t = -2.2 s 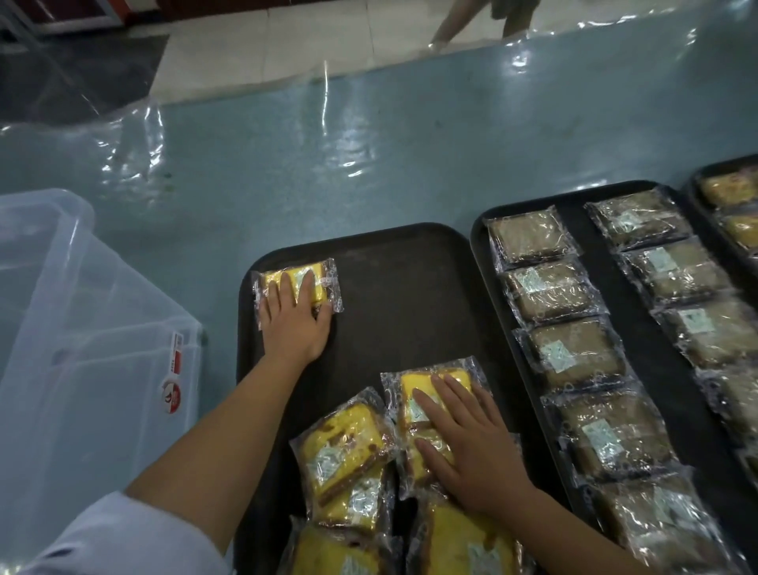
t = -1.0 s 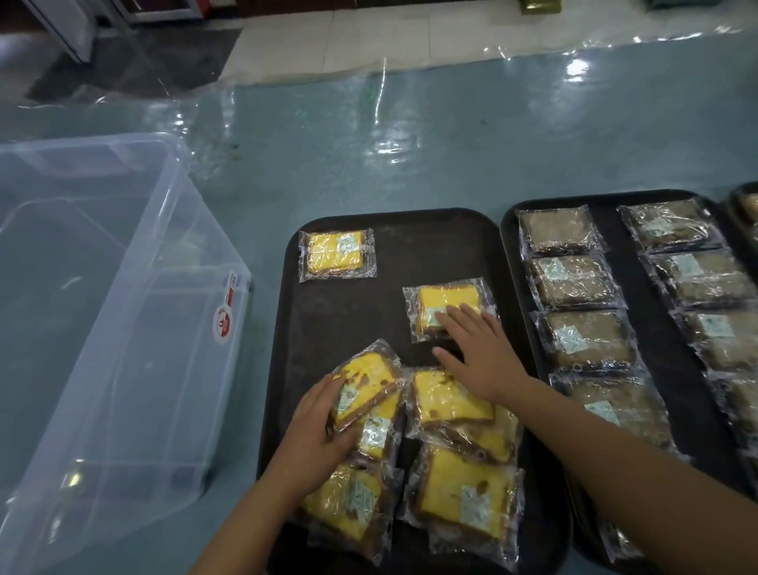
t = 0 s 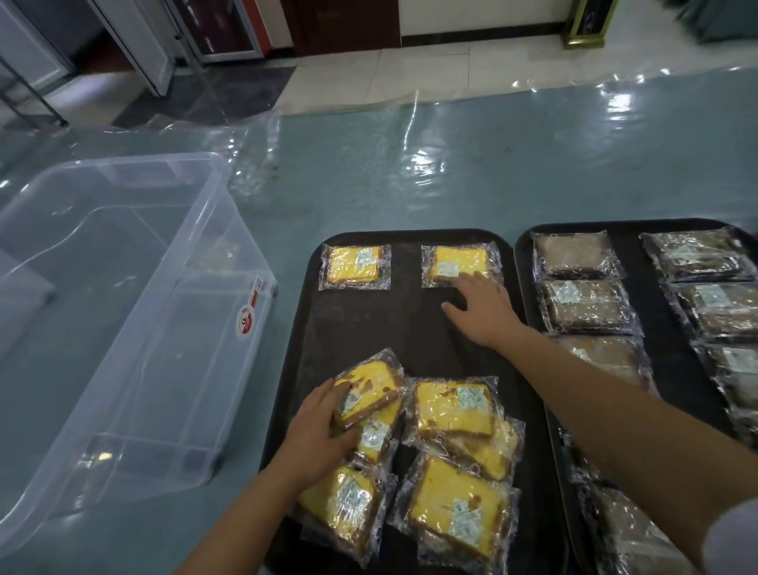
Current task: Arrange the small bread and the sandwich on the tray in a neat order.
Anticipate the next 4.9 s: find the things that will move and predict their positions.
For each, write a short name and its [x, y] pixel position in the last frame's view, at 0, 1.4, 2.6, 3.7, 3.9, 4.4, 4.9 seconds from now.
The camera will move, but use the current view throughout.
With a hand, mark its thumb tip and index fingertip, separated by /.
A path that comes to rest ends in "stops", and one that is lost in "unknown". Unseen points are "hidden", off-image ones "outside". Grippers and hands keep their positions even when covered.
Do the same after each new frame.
wrapped yellow sandwich: [367, 389] [341, 356] [354, 329] [346, 310] stops
wrapped yellow sandwich: [454, 408] [454, 408] [454, 408] [454, 408] [452, 424] [448, 430] [463, 392]
wrapped yellow sandwich: [375, 429] [375, 429] [375, 429] [375, 429] [368, 419] [367, 419] [339, 405]
left hand: [363, 428]/[352, 380] [289, 358]/[302, 357] [377, 362]/[344, 327] [363, 356]/[356, 320] [369, 433]/[366, 383] [398, 463]/[381, 396] [367, 434]/[357, 386]
right hand: [444, 303]/[450, 277] [445, 458]/[453, 408] [449, 461]/[459, 416] [449, 461]/[459, 414] [446, 456]/[458, 420] [421, 461]/[455, 419] [431, 427]/[455, 381]

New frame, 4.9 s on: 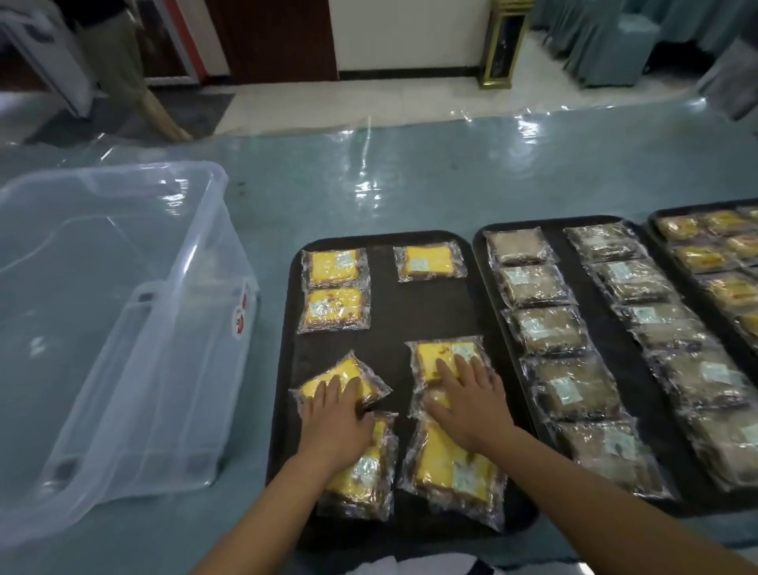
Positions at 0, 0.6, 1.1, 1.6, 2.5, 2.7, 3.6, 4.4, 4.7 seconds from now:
wrapped yellow sandwich: [449, 360] [438, 298] stops
wrapped yellow sandwich: [341, 387] [339, 384] [339, 388] [335, 368] [333, 351] stops
wrapped yellow sandwich: hidden [461, 399] [449, 396] [457, 399] [457, 404] [456, 404] [458, 382] [447, 343] [448, 344]
left hand: [371, 407]/[355, 369] [364, 422]/[346, 384] [320, 419]/[321, 386] [362, 389]/[354, 370] [366, 371]/[348, 336] [363, 360]/[349, 333] [358, 457]/[348, 415] [380, 481]/[356, 423] [377, 486]/[354, 428]
right hand: [427, 392]/[440, 353] [416, 324]/[428, 294] [425, 417]/[442, 373] [447, 439]/[449, 394] [454, 445]/[451, 397] [459, 443]/[463, 398] [423, 415]/[442, 376] [427, 363]/[433, 327] [428, 363]/[435, 326]

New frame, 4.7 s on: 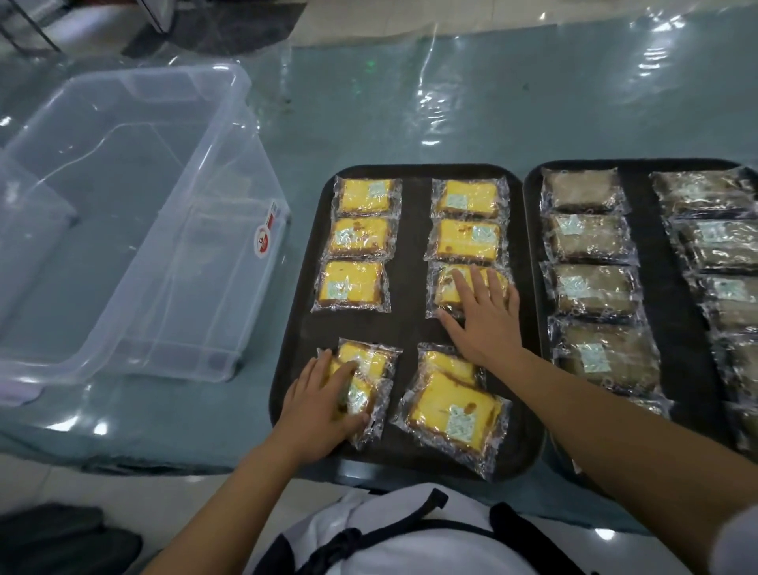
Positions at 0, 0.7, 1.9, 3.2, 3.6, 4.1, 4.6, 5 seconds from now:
wrapped yellow sandwich: [353, 397] [339, 393] [330, 343] [346, 335] stops
wrapped yellow sandwich: [366, 362] [366, 362] [343, 413] [351, 420] [348, 418] [333, 396] stops
left hand: [367, 411]/[356, 356] [352, 409]/[310, 358] [300, 344]/[299, 327] [344, 381]/[357, 347] [321, 407]/[329, 362] [301, 424]/[316, 388] [334, 434]/[354, 423] [430, 428]/[426, 380]
right hand: [442, 307]/[458, 270] [389, 383]/[393, 337] [362, 425]/[367, 387] [345, 456]/[376, 412] [337, 455]/[372, 416] [329, 429]/[351, 397] [441, 450]/[450, 427] [464, 437]/[492, 393]

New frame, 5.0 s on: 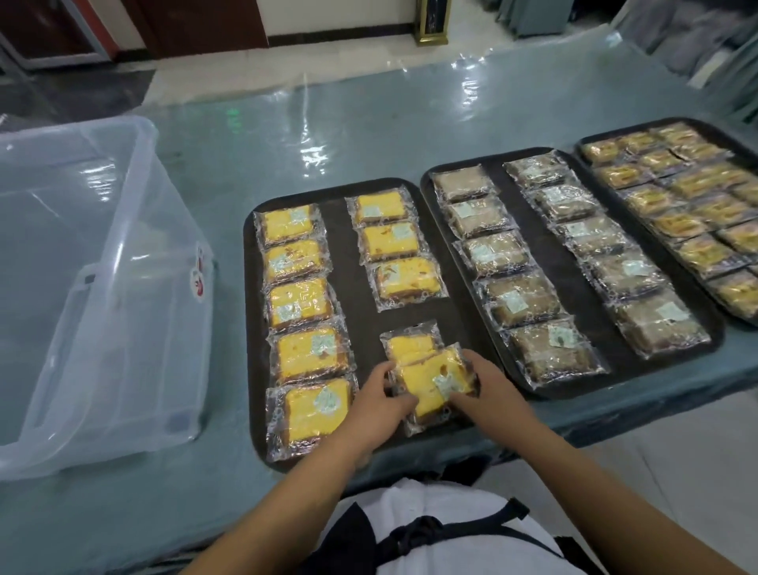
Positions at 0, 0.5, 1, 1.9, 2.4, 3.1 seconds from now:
wrapped yellow sandwich: [435, 381] [457, 337] [495, 326] [419, 327] [427, 327] [429, 327]
wrapped yellow sandwich: [412, 349] [412, 349] [425, 378] [371, 411] [435, 395] [448, 382]
left hand: [418, 395]/[399, 359] [411, 342]/[406, 312] [421, 357]/[400, 329] [367, 410]/[339, 399] [419, 396]/[408, 382] [446, 388]/[427, 355]
right hand: [446, 392]/[455, 351] [491, 340]/[491, 309] [521, 322]/[521, 290] [429, 351]/[414, 324] [474, 333]/[461, 314] [483, 390]/[468, 380]

